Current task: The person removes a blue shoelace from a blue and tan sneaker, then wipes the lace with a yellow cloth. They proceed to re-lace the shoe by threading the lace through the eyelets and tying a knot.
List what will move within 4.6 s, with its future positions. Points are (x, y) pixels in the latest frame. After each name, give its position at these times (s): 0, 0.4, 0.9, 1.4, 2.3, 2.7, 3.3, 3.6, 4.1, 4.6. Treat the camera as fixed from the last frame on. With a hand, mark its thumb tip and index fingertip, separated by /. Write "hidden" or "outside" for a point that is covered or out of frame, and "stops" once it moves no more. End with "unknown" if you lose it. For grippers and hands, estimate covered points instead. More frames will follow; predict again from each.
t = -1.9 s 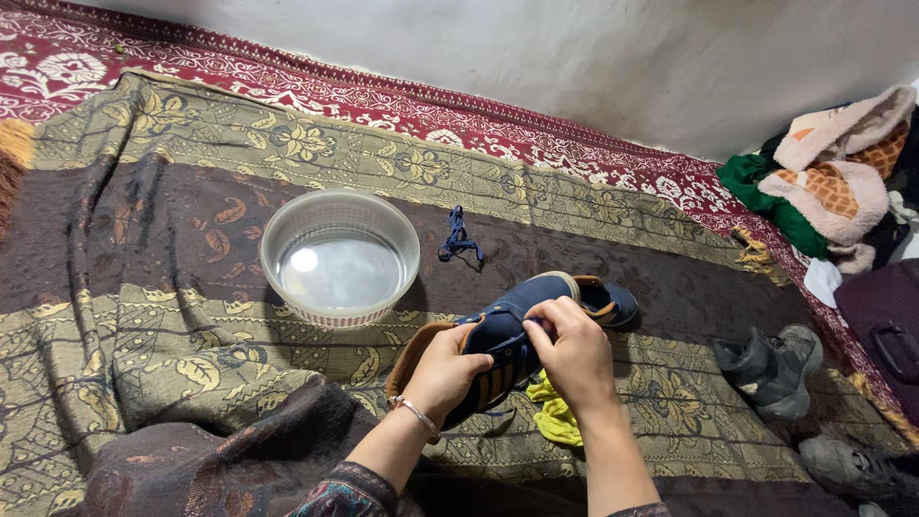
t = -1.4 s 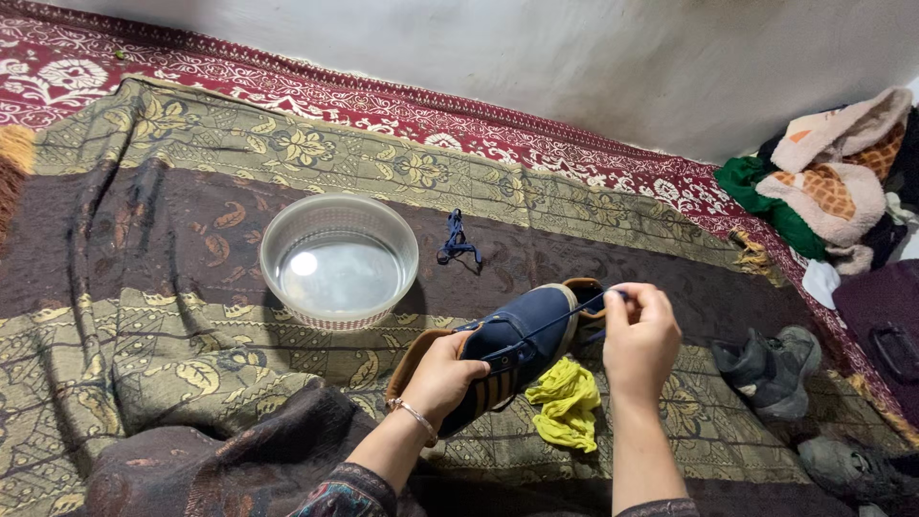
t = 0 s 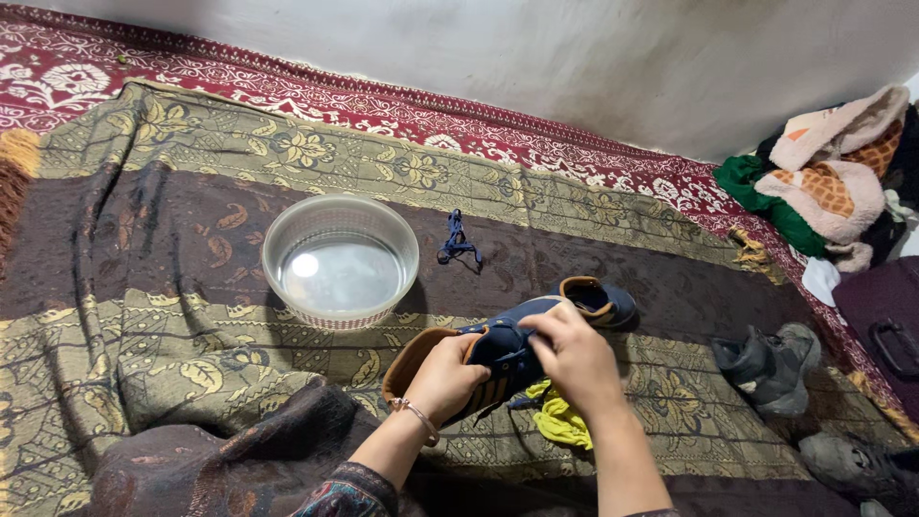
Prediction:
blue and tan sneaker: (485, 362) (487, 363) (512, 367) (500, 367) (507, 361) (505, 361) (502, 374) (488, 352) (460, 333) (437, 356)
blue shoelace: (517, 349) (513, 351) (567, 325) (523, 346) (575, 316) (562, 377) (577, 387) (542, 362) (527, 371) (512, 379)
left hand: (487, 374)/(499, 351) (489, 370)/(499, 346) (494, 369)/(508, 348) (489, 370)/(504, 345) (494, 368)/(507, 345) (496, 367)/(509, 347) (491, 377)/(504, 354) (477, 355)/(485, 334) (448, 315)/(461, 312) (448, 336)/(453, 331)
right hand: (531, 337)/(526, 321) (528, 338)/(529, 333) (620, 303)/(617, 303) (536, 339)/(532, 326) (616, 301)/(611, 300) (618, 307)/(614, 308) (637, 278)/(632, 280) (601, 276)/(596, 274) (595, 306)/(594, 302) (562, 370)/(560, 364)

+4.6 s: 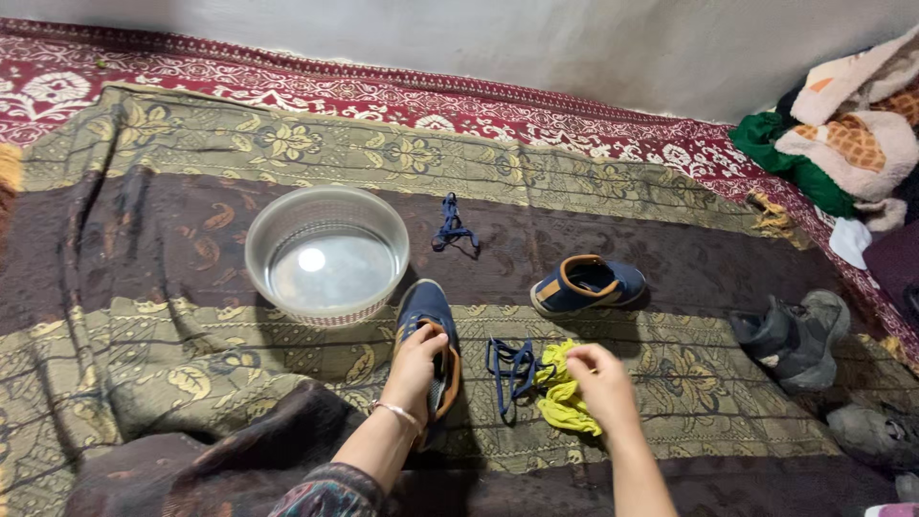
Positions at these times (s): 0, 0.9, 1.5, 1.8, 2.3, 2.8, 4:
blue and tan sneaker: (429, 356) (519, 267) (649, 258) (642, 328) (650, 325) stops
blue shoelace: (513, 373) (515, 367) (515, 367) (515, 367) (520, 356) (542, 350) (514, 356)
yellow cloth: (564, 391) (564, 391) (564, 391) (564, 391) (567, 372) (635, 356) (588, 372)
left hand: (442, 333)/(449, 327) (458, 319)/(465, 299) (465, 325)/(470, 309) (502, 355)/(507, 339) (512, 361)/(499, 355) (504, 321)/(509, 325) (499, 353)/(510, 354)
right hand: (566, 361)/(565, 355) (534, 290)/(538, 297) (667, 306)/(677, 301) (659, 340)/(674, 340) (564, 352)/(569, 344) (658, 337)/(649, 324) (516, 366)/(515, 368)

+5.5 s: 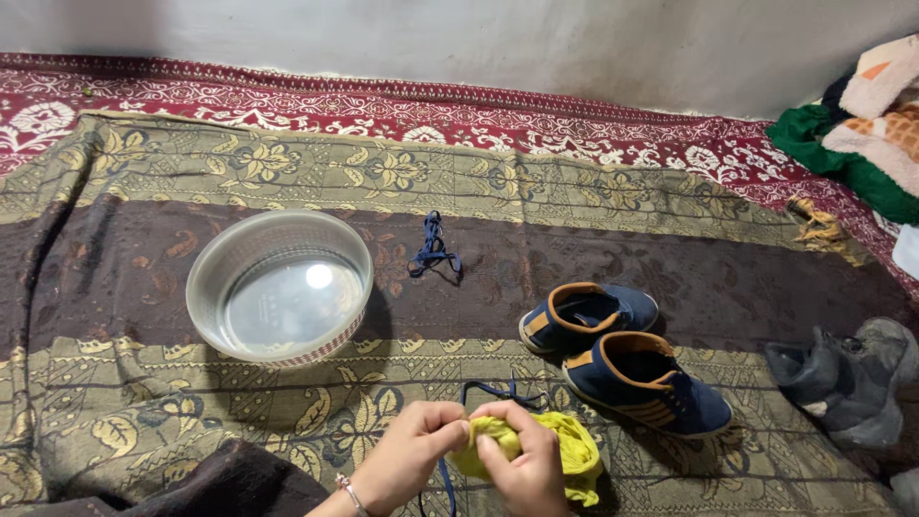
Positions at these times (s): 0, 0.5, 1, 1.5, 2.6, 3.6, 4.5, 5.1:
blue shoelace: (474, 405) (475, 406) (474, 403) (474, 402) (488, 390) (451, 411) (492, 392) (482, 394)
left hand: (467, 430)/(460, 450) (471, 429)/(467, 449) (471, 428)/(468, 447) (473, 432)/(470, 451) (473, 412)/(475, 410) (365, 316)/(368, 314) (459, 407)/(467, 408) (454, 401)/(457, 402)
right hand: (483, 439)/(478, 420) (489, 432)/(486, 417) (489, 439)/(484, 417) (490, 434)/(487, 419) (477, 422)/(474, 404) (473, 437)/(471, 439) (462, 422)/(468, 401) (459, 431)/(449, 432)

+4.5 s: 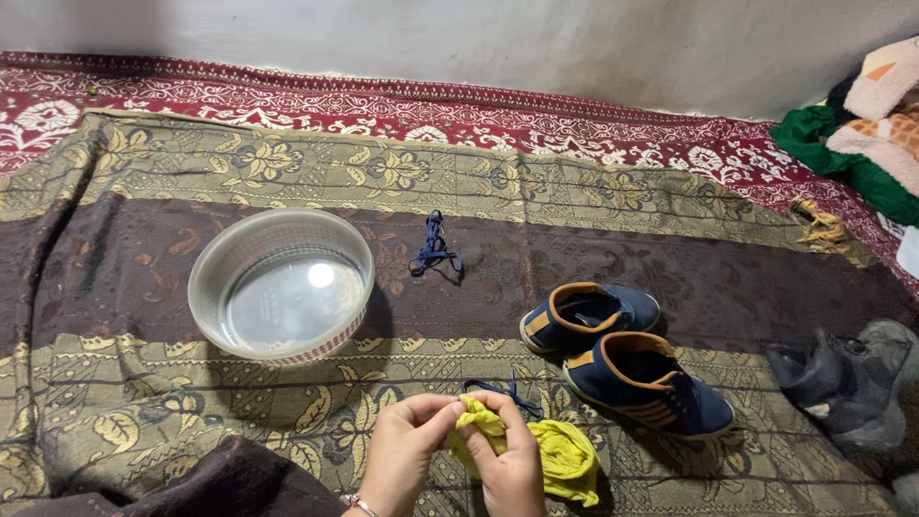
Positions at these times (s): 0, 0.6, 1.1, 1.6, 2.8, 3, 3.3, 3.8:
blue shoelace: (491, 392) (481, 393) (445, 407) (443, 410) (462, 393) (455, 389) (458, 410) (485, 389)
yellow cloth: (534, 449) (530, 456) (526, 459) (524, 460) (559, 418) (512, 411) (518, 434) (529, 448)
left hand: (458, 407)/(466, 408) (453, 400)/(456, 401) (394, 349)/(396, 350) (314, 307)/(319, 305) (374, 324)/(388, 326) (428, 363)/(438, 366) (451, 387)/(461, 387) (461, 403)/(466, 397)
right hand: (461, 421)/(467, 400) (458, 430)/(448, 431) (455, 441)/(452, 450) (485, 454)/(483, 460) (636, 387)/(593, 358) (565, 388)/(520, 367) (464, 419)/(479, 386) (462, 423)/(461, 420)

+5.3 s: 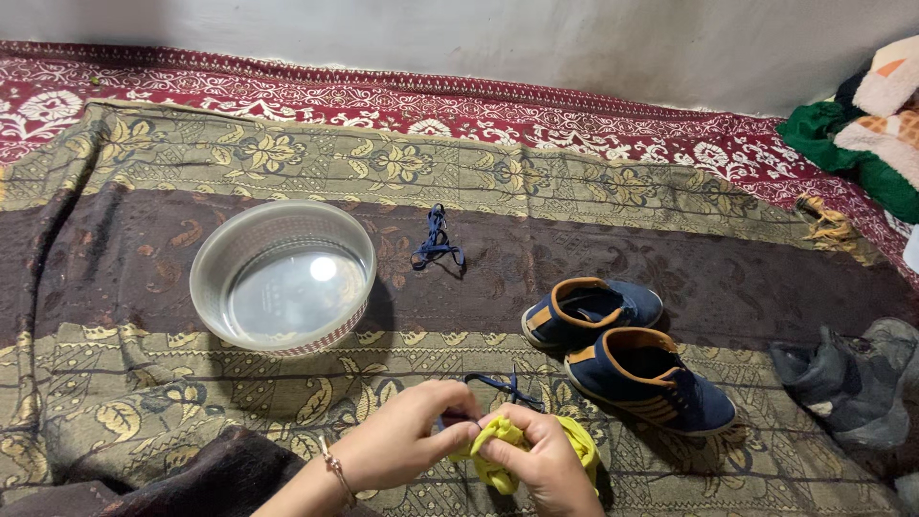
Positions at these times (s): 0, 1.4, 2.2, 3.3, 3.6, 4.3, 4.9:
blue shoelace: (488, 391) (471, 404) (489, 388) (475, 397) (485, 407) (493, 393) (477, 406)
left hand: (472, 434)/(467, 423) (415, 352)/(401, 377) (487, 448)/(478, 454) (384, 326)/(376, 353) (417, 373)/(415, 372) (495, 449)/(488, 451) (446, 372)/(435, 398)
right hand: (484, 444)/(480, 436) (515, 448)/(509, 442) (498, 464)/(503, 442) (541, 443)/(543, 441) (543, 445)/(531, 433) (507, 471)/(504, 459) (516, 446)/(518, 444)

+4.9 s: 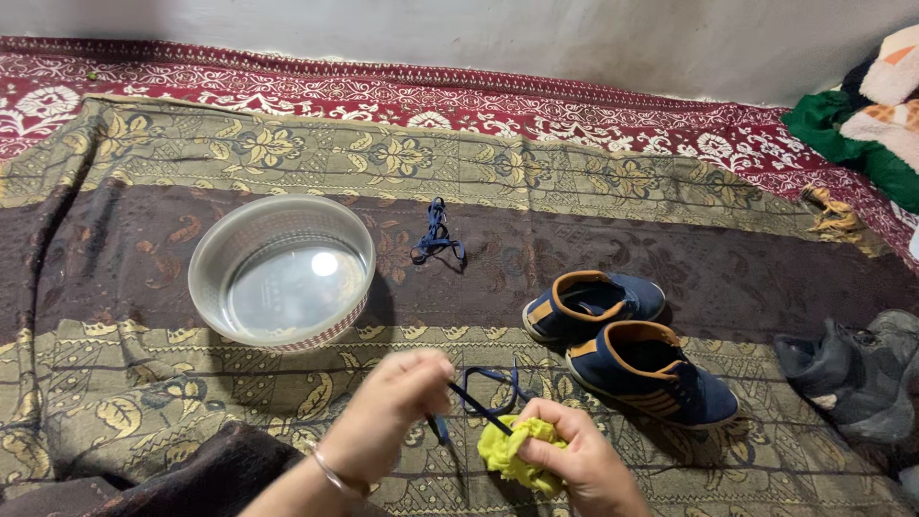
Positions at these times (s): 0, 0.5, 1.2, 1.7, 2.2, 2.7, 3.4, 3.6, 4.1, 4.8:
blue shoelace: (480, 402) (461, 384) (469, 391) (474, 391) (463, 379) (481, 397) (411, 384) stops
yellow cloth: (520, 452) (527, 451) (526, 457) (524, 459) (540, 452) (553, 456) (523, 459) stops
left hand: (449, 367)/(437, 394) (351, 297)/(337, 322) (492, 446)/(493, 438) (502, 434)/(492, 458) (363, 301)/(346, 328) (419, 343)/(414, 369) (507, 445)/(489, 447) (499, 446)/(488, 458) (503, 449)/(481, 468) (480, 464)/(481, 462)
right hand: (518, 442)/(520, 440) (535, 438)/(534, 434) (508, 455)/(515, 454) (505, 457)/(508, 452) (555, 436)/(558, 433) (588, 446)/(564, 439) (510, 458)/(509, 451) (507, 463)/(508, 457) (503, 469)/(503, 459) (505, 470)/(507, 459)

